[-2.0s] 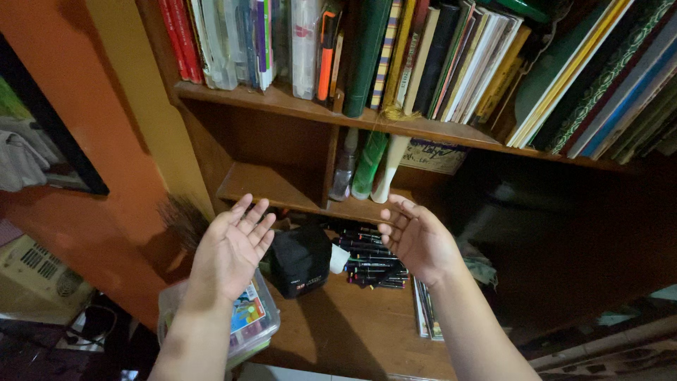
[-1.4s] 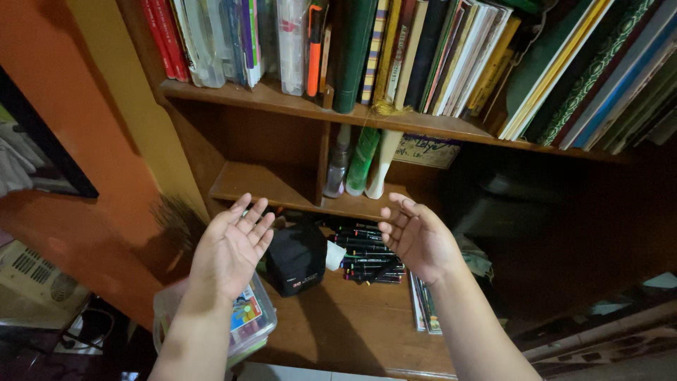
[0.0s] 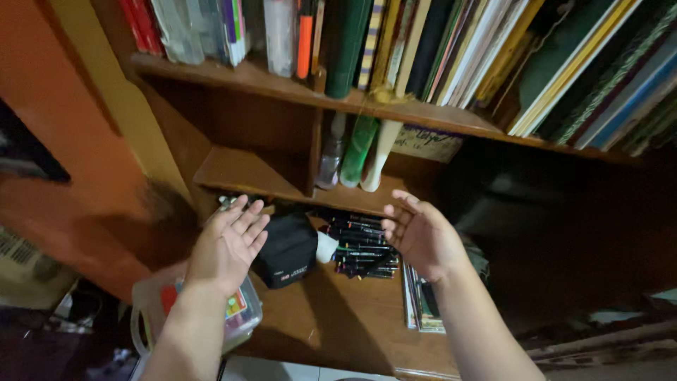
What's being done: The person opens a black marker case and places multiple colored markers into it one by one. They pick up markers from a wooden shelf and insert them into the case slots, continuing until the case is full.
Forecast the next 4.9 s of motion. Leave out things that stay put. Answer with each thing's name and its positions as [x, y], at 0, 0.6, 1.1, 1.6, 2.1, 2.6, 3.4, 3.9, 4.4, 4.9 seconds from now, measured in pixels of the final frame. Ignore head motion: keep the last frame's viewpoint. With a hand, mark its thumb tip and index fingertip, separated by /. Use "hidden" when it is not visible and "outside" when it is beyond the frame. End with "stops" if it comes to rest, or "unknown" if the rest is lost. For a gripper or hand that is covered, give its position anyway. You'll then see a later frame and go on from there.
black marker with yellow ends: hidden hidden [374, 248] [341, 281] [335, 292] [311, 261] [310, 255] [296, 264] [269, 269] [271, 261]
left hand: [231, 211]/[246, 198] [280, 285]/[279, 249] [271, 239]/[267, 234] [271, 246]/[267, 239] [267, 246]/[262, 239] [261, 247]/[255, 241] [258, 249]/[254, 244] [259, 251]/[258, 246] [262, 252]/[261, 247] [263, 247]/[260, 242]
right hand: [414, 199]/[397, 196] [373, 282]/[371, 266] [379, 257]/[382, 245] [367, 269]/[366, 262] [325, 274]/[321, 270] [297, 269]/[302, 260] [320, 252]/[320, 248] [288, 267]/[298, 262] [264, 274]/[274, 267] [389, 260]/[387, 242]

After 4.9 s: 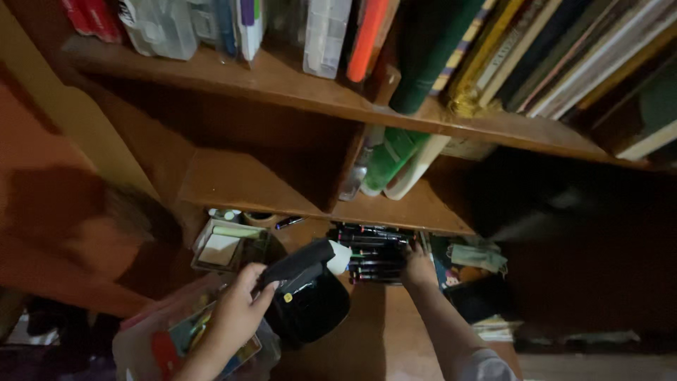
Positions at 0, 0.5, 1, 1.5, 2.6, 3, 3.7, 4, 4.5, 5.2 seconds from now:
black marker with light orange ends: hidden hidden [335, 294] [301, 288] [300, 288] [300, 288] [296, 284] [297, 284] [298, 284] hidden
black marker with peach ends: hidden hidden hidden hidden hidden hidden [374, 354] [376, 315] [362, 287] [300, 285]
black marker with magenta ends: hidden hidden hidden hidden [381, 281] [388, 304] [395, 331] stops
left hand: [277, 281]/[272, 271] [279, 274]/[267, 254] [279, 290]/[262, 285] [281, 286]/[266, 283] [299, 290]/[286, 285] [296, 278]/[283, 277] [291, 275]/[278, 271] [296, 285]/[279, 278] [291, 284]/[279, 279] [291, 282]/[279, 278]
right hand: [406, 261]/[404, 239] [414, 255]/[413, 242] [332, 303]/[334, 292] [301, 297]/[303, 283] [403, 255]/[406, 256] [413, 249]/[406, 248] [405, 334]/[390, 342] [414, 306]/[406, 305] [383, 301]/[385, 286] [307, 291]/[307, 278]

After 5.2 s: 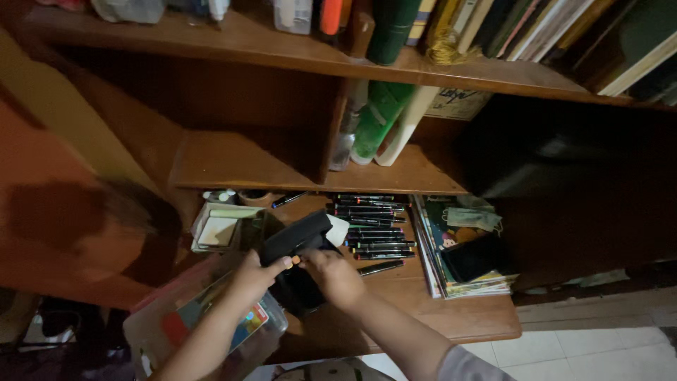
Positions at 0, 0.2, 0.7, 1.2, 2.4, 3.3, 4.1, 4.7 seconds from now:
black zippered marker case: [299, 267] [301, 263] [309, 264] [309, 267] [326, 270] [326, 265] stops
left hand: [289, 259]/[278, 257] [299, 259]/[286, 251] [304, 260]/[293, 248] [305, 261]/[297, 247] [313, 259]/[305, 252] [317, 262]/[307, 245] [327, 247]/[309, 239] [326, 249]/[311, 236]
right hand: [305, 266]/[304, 253] [307, 267]/[306, 250] [406, 215]/[410, 199] [407, 211]/[406, 204] [375, 270]/[366, 253] [362, 272]/[353, 247] [365, 264]/[367, 250] [337, 260]/[339, 245]

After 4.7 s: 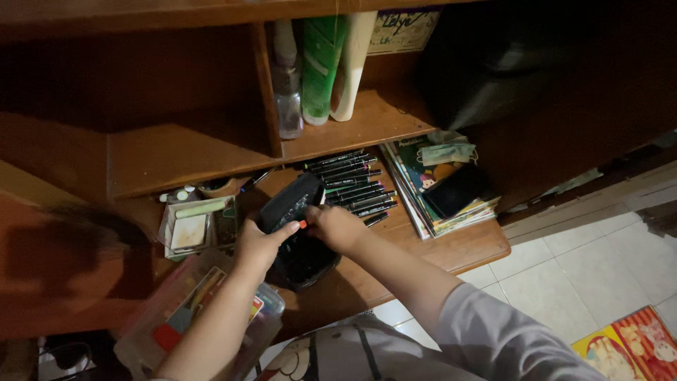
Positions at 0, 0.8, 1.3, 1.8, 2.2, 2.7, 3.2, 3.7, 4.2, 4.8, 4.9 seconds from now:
black marker with yellow ends: hidden hidden [280, 251] [279, 237] [282, 244] hidden hidden hidden hidden hidden hidden
black marker with light orange ends: hidden hidden [287, 245] [286, 231] [289, 238] [286, 240] hidden hidden hidden hidden hidden
black marker with peach ends: hidden hidden [295, 240] [294, 226] [297, 234] [293, 235] [290, 231] [290, 230] [291, 229] hidden hidden
black marker with coral ends: hidden hidden [302, 235] [301, 221] [304, 229] [301, 231] [298, 227] [296, 224] [298, 224] hidden hidden
black marker with red ends: hidden hidden hidden hidden hidden [372, 174] [348, 210] [321, 222] [326, 219] [311, 220] [313, 218]
left hand: [295, 226]/[278, 216] [299, 219]/[268, 209] [282, 216]/[271, 213] [269, 220]/[253, 210] [305, 247]/[287, 208] [303, 241]/[296, 216] [308, 233]/[305, 219] [304, 233]/[303, 217] [306, 232]/[303, 219] [313, 226]/[312, 213] [312, 225]/[312, 216]
right hand: [310, 234]/[308, 218] [370, 182]/[370, 174] [363, 163]/[366, 148] [351, 143]/[359, 129] [347, 163]/[355, 144] [373, 167]/[376, 161] [363, 206]/[368, 199] [330, 242]/[329, 227] [331, 225]/[332, 214] [343, 212]/[335, 202] [364, 194]/[358, 186]

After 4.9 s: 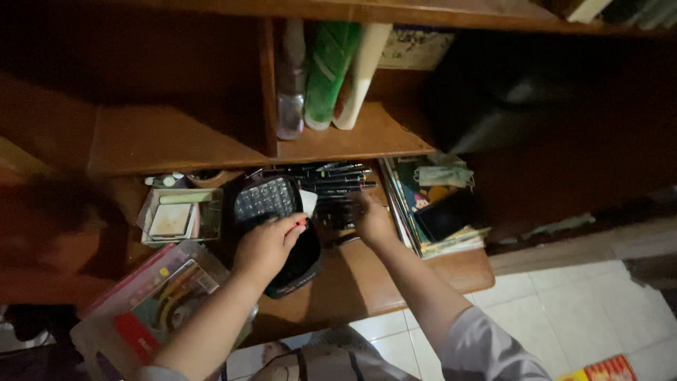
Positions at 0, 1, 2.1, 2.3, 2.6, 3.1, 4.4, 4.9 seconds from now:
black zippered marker case: [278, 237] [270, 247] [267, 245] [268, 245] [269, 244] [272, 239] [260, 241] [270, 240]
black marker with red-orange ends: [296, 224] [284, 221] hidden hidden [287, 226] stops
black marker with red ends: [304, 222] hidden [287, 219] stops
black marker with dark gray ends: hidden [349, 185] [286, 269] [289, 267] hidden hidden [271, 269] [272, 265]
left hand: [302, 229]/[303, 220] [290, 247]/[284, 211] [292, 271]/[287, 214] [291, 273]/[286, 219] [291, 269]/[290, 217] [297, 263]/[289, 210] [279, 238]/[284, 210] [292, 253]/[280, 209]
right hand: [358, 203]/[352, 194] [365, 185]/[366, 180] [281, 281]/[291, 270] [284, 280]/[291, 269] [328, 242]/[326, 228] [375, 191]/[375, 187] [284, 273]/[289, 262] [351, 193]/[354, 185]

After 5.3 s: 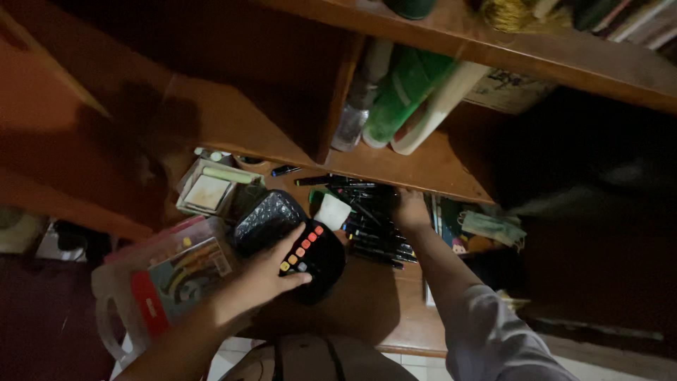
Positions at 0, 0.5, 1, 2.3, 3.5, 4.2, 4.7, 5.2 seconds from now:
black zippered marker case: [293, 247] [292, 246] [288, 245] [287, 252] [279, 246] [292, 242] [297, 247] [292, 254]
black marker with dark gray ends: [285, 269] [287, 264] [274, 269] [288, 278] [283, 280] [297, 260] [298, 265] [281, 276]
black marker with blue-gray ends: [301, 267] [296, 260] [288, 260] [297, 272] [290, 272] hidden hidden [291, 270]
black marker with gray ends: hidden hidden hidden [328, 262] [301, 270] [307, 251] [309, 258] [300, 264]
left hand: [309, 278]/[301, 223] [291, 272]/[299, 232] [291, 274]/[300, 227] [288, 295]/[304, 246] [305, 295]/[301, 231] [305, 266]/[305, 229] [314, 268]/[315, 234] [287, 292]/[296, 244]
right hand: [396, 199]/[393, 178] [378, 204]/[372, 182] [380, 183]/[381, 168] [314, 274]/[325, 256] [306, 285]/[302, 266] [356, 150]/[355, 138] [363, 169]/[364, 156] [383, 243]/[391, 235]

